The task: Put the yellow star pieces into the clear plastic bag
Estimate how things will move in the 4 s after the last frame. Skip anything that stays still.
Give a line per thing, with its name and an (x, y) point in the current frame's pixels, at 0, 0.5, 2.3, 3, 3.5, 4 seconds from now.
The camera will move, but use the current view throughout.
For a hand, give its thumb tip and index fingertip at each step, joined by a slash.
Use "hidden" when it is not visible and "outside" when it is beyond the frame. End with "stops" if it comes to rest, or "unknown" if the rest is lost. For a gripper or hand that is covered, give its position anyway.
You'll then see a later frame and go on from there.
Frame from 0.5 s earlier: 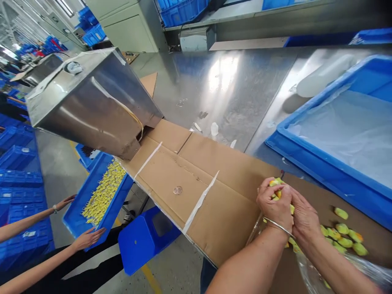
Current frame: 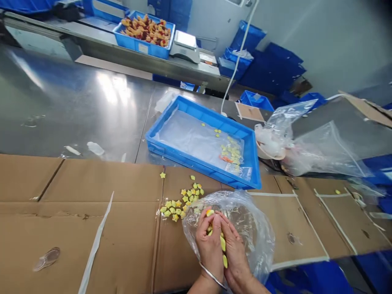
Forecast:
handful of yellow star pieces: (216, 229) (221, 220) (232, 225) hidden hidden hidden
handful of yellow star pieces: (183, 203) (183, 203) (219, 243) hidden hidden hidden
few yellow star pieces: hidden hidden (171, 181) (168, 175) (178, 178) (187, 181)
few yellow star pieces: hidden hidden (203, 219) (203, 219) (203, 219) (207, 211)
left hand: (218, 217)/(219, 216) (226, 226)/(221, 219) (219, 234)/(214, 227) (175, 182)/(170, 173) unknown

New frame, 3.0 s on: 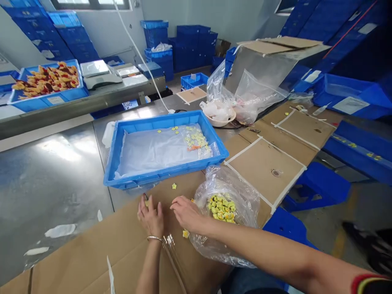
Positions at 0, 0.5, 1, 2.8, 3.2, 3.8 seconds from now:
few yellow star pieces: (148, 203) (161, 197) (171, 192) (194, 227) (232, 227) hidden
few yellow star pieces: (186, 233) (186, 233) (185, 217) (247, 229) hidden hidden

